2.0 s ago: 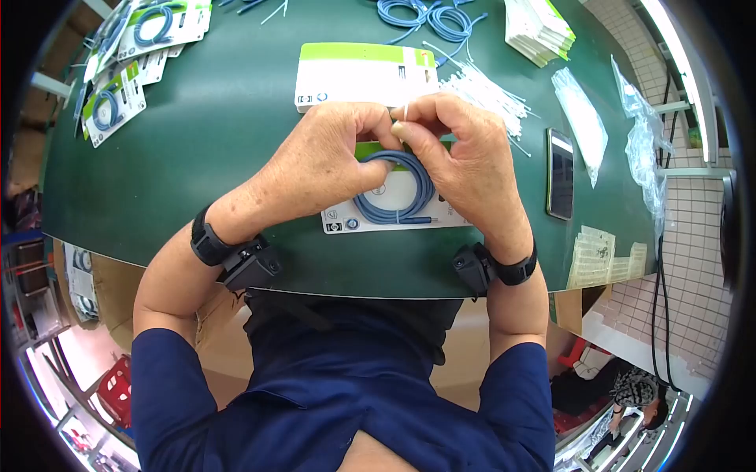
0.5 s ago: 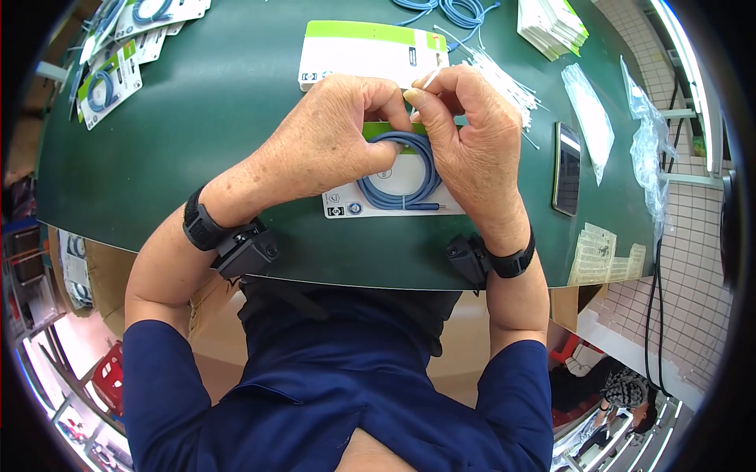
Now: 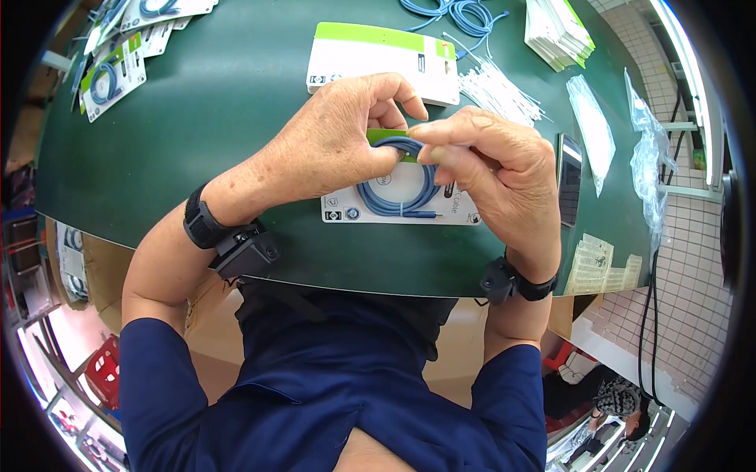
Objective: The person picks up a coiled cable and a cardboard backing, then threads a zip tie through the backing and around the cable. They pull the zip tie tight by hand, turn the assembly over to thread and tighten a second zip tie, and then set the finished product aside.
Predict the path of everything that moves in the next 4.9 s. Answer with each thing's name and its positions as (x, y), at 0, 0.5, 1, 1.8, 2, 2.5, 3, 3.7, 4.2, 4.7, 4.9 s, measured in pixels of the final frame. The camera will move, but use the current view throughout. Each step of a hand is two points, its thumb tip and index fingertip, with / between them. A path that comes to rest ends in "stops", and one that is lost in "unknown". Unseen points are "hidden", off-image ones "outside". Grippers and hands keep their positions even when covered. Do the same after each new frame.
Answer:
green and white cardboard backing: (399, 179) (397, 169) (395, 155) (384, 159) (382, 157) (387, 163) (402, 171) (442, 164) (435, 165) (434, 270) (455, 235)
coiled blue cable: (397, 177) (394, 169) (387, 155) (379, 158) (377, 157) (381, 163) (386, 170) (401, 161) (402, 163) (401, 255) (432, 224)
white zip tie: (416, 138) (424, 145) (421, 130) (410, 127) (409, 126) (396, 139) (406, 131) (395, 126) (393, 128) (429, 224) (448, 175)
left hand: (387, 152)/(403, 139) (381, 143)/(406, 131) (371, 129)/(396, 116) (367, 133)/(392, 117) (369, 129)/(390, 114) (371, 139)/(389, 127) (390, 144)/(399, 127) (385, 133)/(408, 117) (385, 131)/(410, 114) (383, 211)/(440, 199) (390, 196)/(450, 200)
right hand: (435, 154)/(419, 134) (436, 173)/(419, 156) (428, 167)/(421, 162) (413, 165)/(402, 158) (411, 162)/(400, 156) (398, 146)/(389, 128) (408, 159)/(395, 135) (472, 107)/(466, 90) (426, 157)/(417, 130) (465, 105)/(469, 103) (516, 86)/(503, 93)

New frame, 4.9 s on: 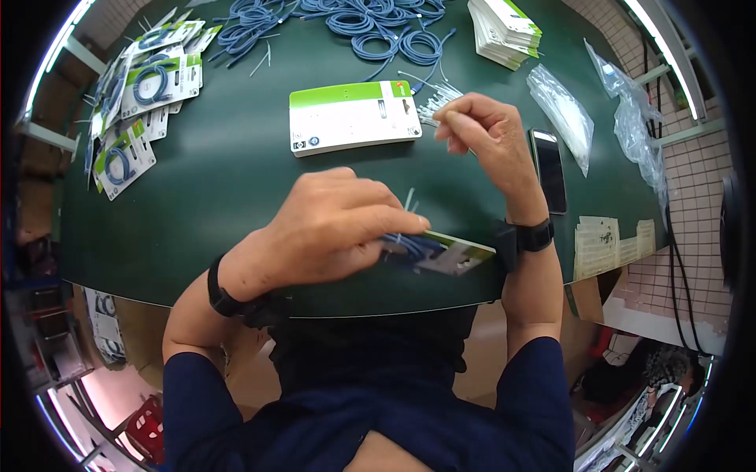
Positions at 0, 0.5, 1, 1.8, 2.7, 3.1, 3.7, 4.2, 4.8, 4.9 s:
green and white cardboard backing: (425, 250) (410, 216) (407, 217) (378, 125) (377, 148) (380, 147) (385, 146) (401, 131) stops
coiled blue cable: (404, 245) (391, 217) (390, 219) (361, 151) (368, 171) (374, 173) (375, 167) (387, 153) (398, 147) (395, 149)
white zip tie: (409, 203) (394, 178) (389, 173) hidden hidden hidden hidden hidden (367, 135) (365, 136)
left hand: (368, 230)/(411, 223) (369, 203)/(398, 192) (384, 218)/(401, 196) (345, 138)/(335, 99) (372, 154)/(379, 123) (378, 149)/(381, 127) (369, 144)/(368, 123) (375, 138)/(370, 115) (390, 154)/(381, 114) (390, 150)/(376, 106)
right hand: (454, 108)/(446, 117) (392, 185)/(394, 196) (388, 180)/(392, 190) (401, 138)/(380, 122) (390, 136)/(366, 130) (383, 140)/(374, 121) (387, 133)/(382, 115) (403, 122)/(402, 108) (421, 108)/(413, 99) (431, 105)/(411, 97)

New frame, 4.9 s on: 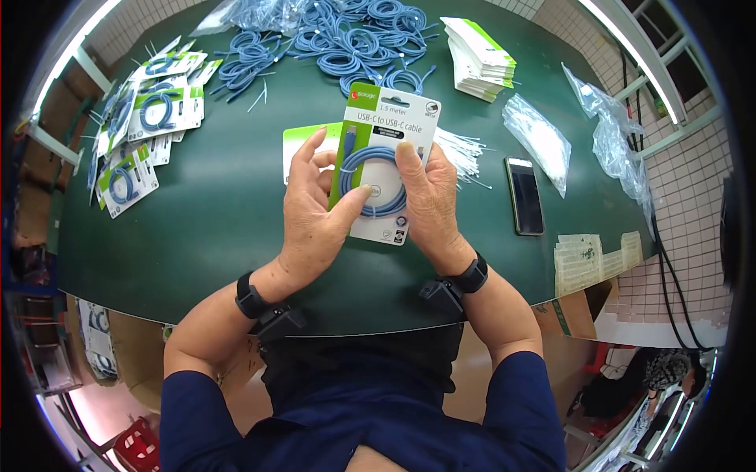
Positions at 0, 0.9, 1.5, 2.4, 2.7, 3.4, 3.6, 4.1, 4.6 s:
green and white cardboard backing: (383, 164) (351, 176) (342, 172) (351, 175) (330, 150) (297, 125) (304, 139) (315, 147) (324, 155)
coiled blue cable: (373, 182) (357, 182) (346, 176) (353, 179) (337, 156) (312, 132) (313, 142) hidden hidden
white zip tie: (347, 171) (364, 176) (375, 179) (370, 159) (368, 153) (314, 84) (317, 94) (322, 92) (337, 99)
white zip tie: hidden hidden hidden hidden hidden hidden hidden (437, 148) (425, 159)
left hand: (369, 183)/(357, 144) (332, 145)/(300, 103) (331, 169)/(335, 149) (340, 172)/(337, 150) (310, 150)/(311, 130) (261, 136)/(289, 130) (284, 147)/(296, 135) (329, 176)/(307, 155) (337, 183)/(316, 168)
right hand: (403, 142)/(388, 135) (383, 198)/(387, 174) (377, 168)/(391, 135) (343, 228)/(324, 195) (429, 146)/(433, 141) (428, 156)/(433, 158) (429, 152)/(433, 151) (432, 143)/(433, 139) (434, 135)/(428, 137)

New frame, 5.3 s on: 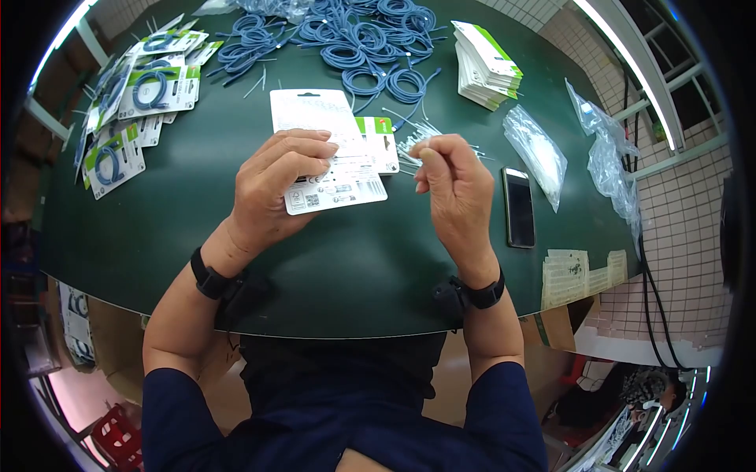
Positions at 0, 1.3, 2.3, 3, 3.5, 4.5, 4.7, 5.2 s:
green and white cardboard backing: (325, 151) (317, 151) (327, 161) (320, 168) (356, 195) (348, 174) stops
white zip tie: (353, 104) (350, 111) (363, 121) hidden hidden (390, 132) (388, 134) (390, 151)
white zip tie: (423, 156) (392, 218) (411, 200) (408, 214) (441, 166) (416, 292) (416, 287) (425, 267)
left hand: (341, 187)/(322, 168) (338, 189)/(312, 174) (347, 199)/(322, 185) (351, 212)/(329, 194) (367, 224)/(358, 207) (360, 228)/(339, 200) (357, 223)/(338, 202) (351, 221)/(336, 208)
right hand: (422, 154)/(420, 152) (379, 217)/(382, 210) (383, 199)/(393, 189) (371, 200)/(370, 196) (406, 177)/(404, 178) (376, 249)/(389, 242) (374, 250)/(383, 238) (378, 244)/(383, 233)

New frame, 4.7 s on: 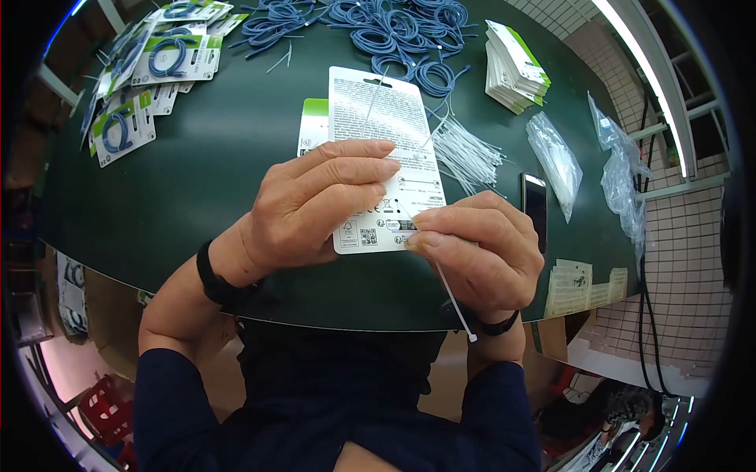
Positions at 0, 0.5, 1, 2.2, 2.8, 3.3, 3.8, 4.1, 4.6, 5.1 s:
green and white cardboard backing: (385, 163) (385, 166) (399, 228) (377, 211) (370, 205) (383, 194) (364, 171) (367, 172) (369, 179) (373, 193)
coiled blue cable: hidden hidden hidden (379, 213) (370, 209) (381, 198) (367, 168) (368, 172) (371, 179) (374, 195)
white zip tie: (433, 127) (432, 145) (419, 178) (410, 223) hidden hidden (399, 182) (400, 186) hidden hidden
white zip tie: (449, 289) (457, 269) (468, 224) (395, 122) (376, 186) (392, 178) (373, 189) (368, 191) (370, 191) (381, 226)
left hand: (389, 216)/(375, 192) (382, 213)/(371, 198) (391, 244)/(383, 232) (374, 155)/(383, 146) (368, 155)/(377, 144) (382, 176)/(387, 148) (355, 136)/(364, 120) (358, 141)/(367, 126) (361, 147)/(370, 126) (373, 164)/(378, 140)
right hand: (407, 247)/(423, 236) (410, 240)/(420, 230) (414, 244)/(418, 233) (457, 160)/(465, 138) (378, 191)/(386, 190) (393, 181)/(408, 184) (371, 215)/(392, 219) (352, 242)/(374, 238) (350, 243)/(371, 238) (376, 202)/(372, 194)

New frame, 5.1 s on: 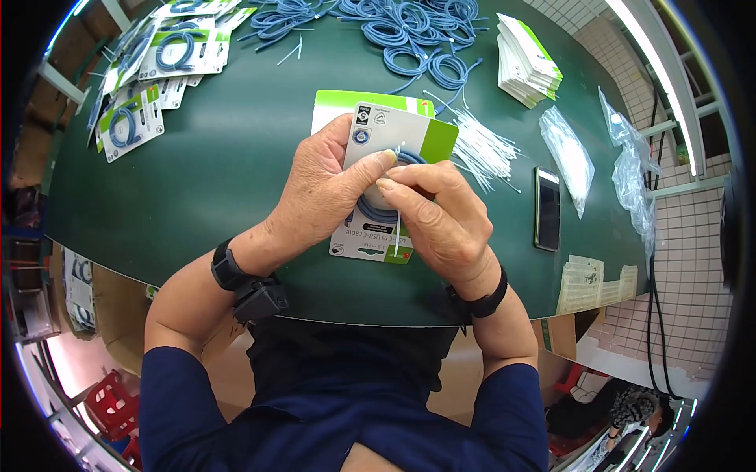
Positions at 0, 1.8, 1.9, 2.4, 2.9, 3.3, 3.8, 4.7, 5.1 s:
white zip tie: (398, 218) (408, 164) (408, 164) (404, 164) (408, 160) (406, 159) (403, 160) stops
right hand: (393, 193)/(389, 185) (411, 198)/(400, 192) unknown

